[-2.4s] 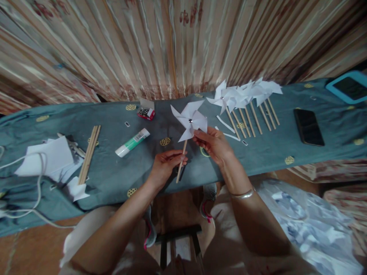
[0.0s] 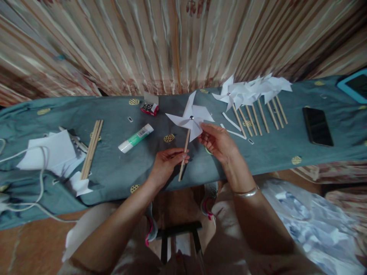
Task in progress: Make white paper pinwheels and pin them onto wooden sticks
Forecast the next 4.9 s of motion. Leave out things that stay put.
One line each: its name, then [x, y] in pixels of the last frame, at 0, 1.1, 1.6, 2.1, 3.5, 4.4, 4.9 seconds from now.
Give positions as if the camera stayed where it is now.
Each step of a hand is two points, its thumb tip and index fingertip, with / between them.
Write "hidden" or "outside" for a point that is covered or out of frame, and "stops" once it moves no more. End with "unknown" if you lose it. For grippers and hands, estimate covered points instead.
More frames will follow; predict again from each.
white paper pinwheel on a wooden stick: [190, 122] [186, 122] [181, 127] [177, 124] [173, 122] [172, 122] [167, 119]
left hand: [191, 154]/[188, 151] [185, 155]/[183, 153] [182, 159]/[180, 156] [179, 157]/[179, 154] [178, 155]/[177, 152] [178, 155]/[178, 152] [177, 152]/[176, 150]
right hand: [199, 124]/[202, 128] [210, 111]/[211, 119] [197, 116]/[201, 121] [194, 118]/[199, 124] [186, 124]/[190, 128] [181, 127]/[186, 131] [170, 138]/[175, 140]

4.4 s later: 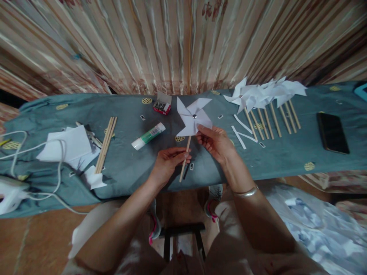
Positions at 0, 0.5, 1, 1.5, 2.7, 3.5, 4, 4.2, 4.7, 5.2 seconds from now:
white paper pinwheel on a wooden stick: [194, 121] [191, 118] [210, 107] [237, 99] [236, 102] stops
left hand: [193, 153]/[191, 151] [192, 151]/[189, 149] [196, 152]/[191, 145] [191, 155]/[188, 146] [188, 170]/[187, 163] unknown
right hand: [197, 126]/[199, 131] [186, 136]/[189, 139] [199, 132]/[205, 137] [242, 113]/[246, 115] [202, 132]/[203, 135] [173, 153]/[170, 154] stops

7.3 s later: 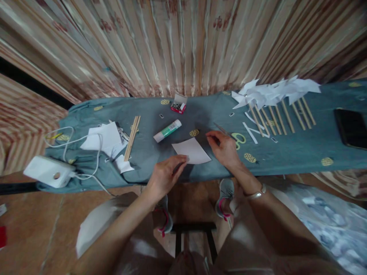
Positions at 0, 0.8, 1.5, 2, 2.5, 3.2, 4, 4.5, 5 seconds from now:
square sheet of white paper: [192, 151] [197, 158] [195, 156] [192, 154] [192, 153] [193, 152] [197, 155] [197, 155] [199, 152]
left hand: [184, 165]/[188, 163] [187, 164]/[191, 161] [187, 166]/[189, 158] [196, 178]/[205, 167] [199, 180]/[200, 161] [200, 182]/[199, 161] [184, 182]/[187, 163] [181, 169]/[181, 159] [190, 160]/[196, 151]
right hand: [209, 138]/[205, 137] [208, 166]/[200, 167] [204, 158]/[202, 160] [202, 153]/[200, 156] [202, 151]/[202, 156] [202, 152]/[201, 153] [214, 159]/[213, 150] [206, 159]/[207, 150] [201, 161]/[200, 161]

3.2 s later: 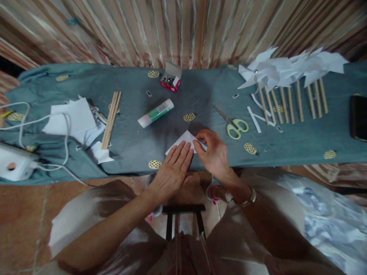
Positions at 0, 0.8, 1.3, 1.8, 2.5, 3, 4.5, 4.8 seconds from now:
square sheet of white paper: [186, 141] [189, 145] [189, 145] [191, 141] [195, 142] [189, 144] [187, 139] [188, 140]
left hand: [192, 174]/[192, 151] [174, 174]/[177, 154] [170, 160]/[171, 149] [181, 150]/[189, 141] [185, 156]/[189, 152] [184, 160]/[183, 158] [194, 171]/[193, 147] [194, 171]/[192, 147]
right hand: [196, 141]/[195, 142] [209, 149]/[209, 139] [201, 150]/[202, 139] [194, 152]/[193, 152] [210, 151]/[199, 145] [202, 146]/[199, 146] [195, 137]/[194, 139] [195, 136]/[194, 139]

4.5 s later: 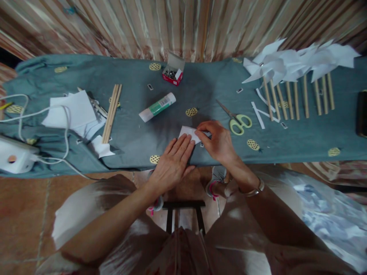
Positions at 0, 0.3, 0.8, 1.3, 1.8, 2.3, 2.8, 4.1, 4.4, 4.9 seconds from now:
square sheet of white paper: [189, 134] [190, 135] [192, 135] [191, 137] [189, 138] [189, 134] [200, 133] [181, 105] [173, 104] [175, 105]
scissors with light green handles: [236, 119] [236, 119] [236, 119] [236, 119] [236, 119] [236, 119] [236, 119] [223, 123] [212, 138] [209, 143]
left hand: [195, 166]/[194, 143] [195, 167]/[194, 142] [195, 166]/[195, 143] [185, 168]/[188, 147] [171, 168]/[172, 148] [182, 144]/[177, 129] [202, 137]/[192, 145] [183, 109]/[178, 111] [174, 109]/[170, 111] [173, 108]/[170, 112]
right hand: [197, 132]/[196, 134] [197, 131]/[196, 135] [194, 138]/[201, 120] [207, 134]/[212, 120] [206, 139]/[204, 131] [209, 141]/[206, 140] [219, 133]/[216, 130] [226, 120]/[214, 124] [214, 142]/[200, 139] [208, 153]/[199, 147]

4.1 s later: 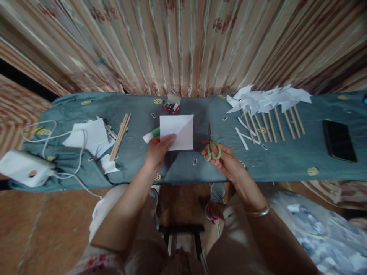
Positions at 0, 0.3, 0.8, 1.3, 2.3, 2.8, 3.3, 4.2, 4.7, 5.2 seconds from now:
scissors with light green handles: [212, 146] [202, 158] [200, 162] [200, 163] [199, 162] [199, 162] [199, 162] [198, 162] [199, 162] [205, 164]
left hand: [178, 135]/[175, 136] [171, 135]/[168, 135] [171, 134]/[168, 136] [172, 134]/[169, 136] [172, 135]/[170, 138] [174, 136]/[173, 138] [177, 139]/[175, 140] [178, 140]/[176, 142] [178, 140]/[176, 142] [172, 138]/[170, 138]
right hand: [211, 144]/[204, 146] [201, 162]/[193, 159] [197, 171]/[192, 165] [197, 170]/[191, 166] [194, 172]/[191, 166] [193, 173]/[191, 166] [194, 173]/[190, 166] [193, 174]/[191, 167] [192, 174]/[190, 167] [202, 177]/[198, 171]

